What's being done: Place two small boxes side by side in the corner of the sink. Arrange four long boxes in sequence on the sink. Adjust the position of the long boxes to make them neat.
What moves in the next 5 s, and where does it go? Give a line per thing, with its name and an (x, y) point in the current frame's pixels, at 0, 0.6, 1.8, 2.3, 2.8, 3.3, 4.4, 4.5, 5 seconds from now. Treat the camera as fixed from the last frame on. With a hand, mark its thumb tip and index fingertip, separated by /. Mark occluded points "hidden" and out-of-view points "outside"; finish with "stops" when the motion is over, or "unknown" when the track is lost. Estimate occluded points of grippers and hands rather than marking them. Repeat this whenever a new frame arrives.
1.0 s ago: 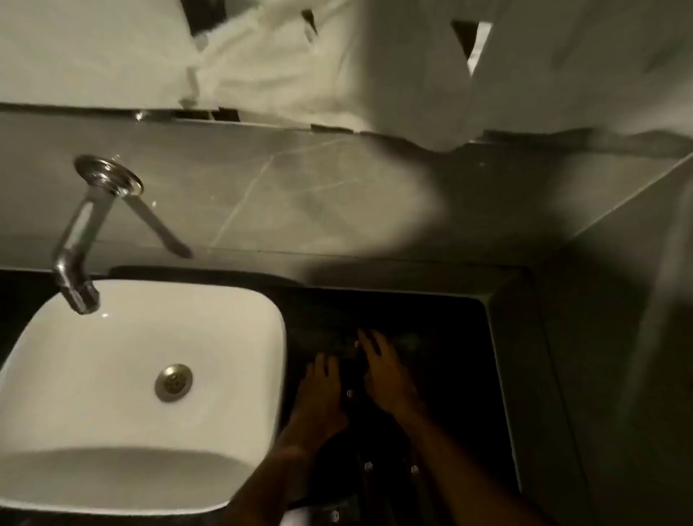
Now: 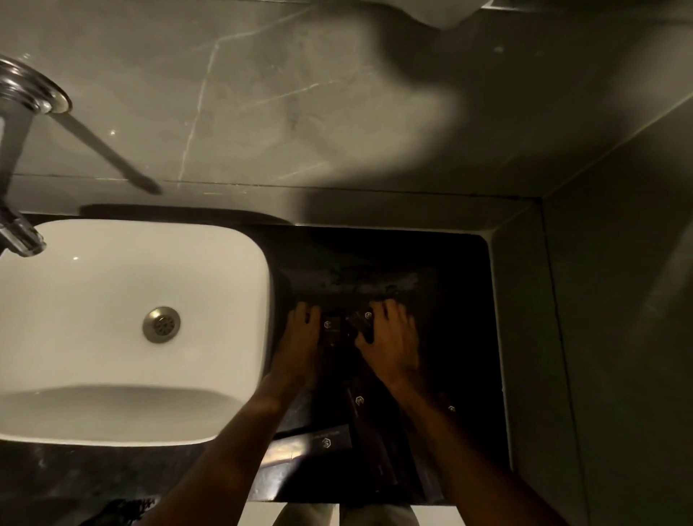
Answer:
long dark box with gold logo: (309, 445) (309, 445) (307, 427) (310, 438) (314, 428) (307, 417) stops
long dark box with gold logo: (370, 433) (370, 433) (355, 454) (354, 460) (354, 463) (391, 493) stops
long dark box with gold logo: (424, 464) (424, 464) (424, 464) (424, 464) (424, 464) (424, 464) (422, 449) (423, 449) (416, 443)
left hand: (317, 349)/(319, 313) (315, 350)/(319, 311) (310, 464)/(294, 414) (324, 470)/(319, 432) (301, 472)/(307, 417) (381, 458)/(373, 420) (441, 491)/(411, 415) (440, 490)/(411, 416) (425, 488)/(414, 411)
right hand: (357, 337)/(373, 306) (361, 353)/(361, 317) (359, 476)/(367, 430) (358, 470)/(367, 426) (357, 475)/(368, 427) (468, 472)/(490, 445) (455, 473)/(467, 459) stops

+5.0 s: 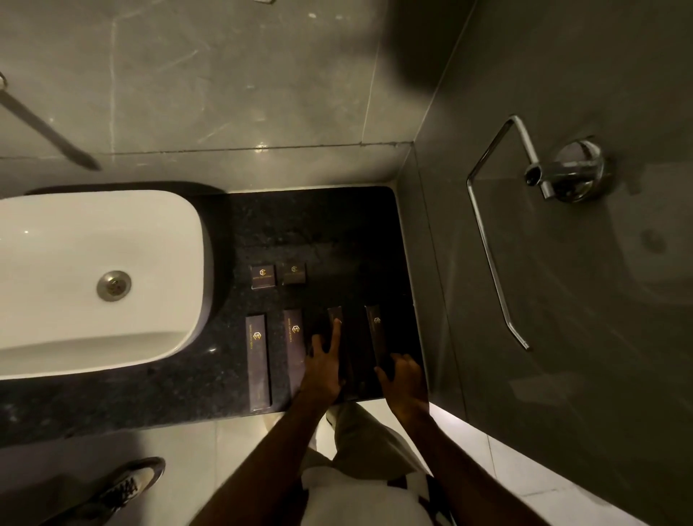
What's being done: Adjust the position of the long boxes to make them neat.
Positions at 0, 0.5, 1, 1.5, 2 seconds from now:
left hand: (350, 380)/(336, 322) (349, 379)/(338, 322) (346, 336)/(321, 296) (363, 281)/(367, 255) (341, 280)/(339, 257)
right hand: (377, 368)/(386, 360) (376, 368)/(385, 362) (387, 332)/(399, 325) (365, 294)/(370, 285) (362, 271)/(366, 259)

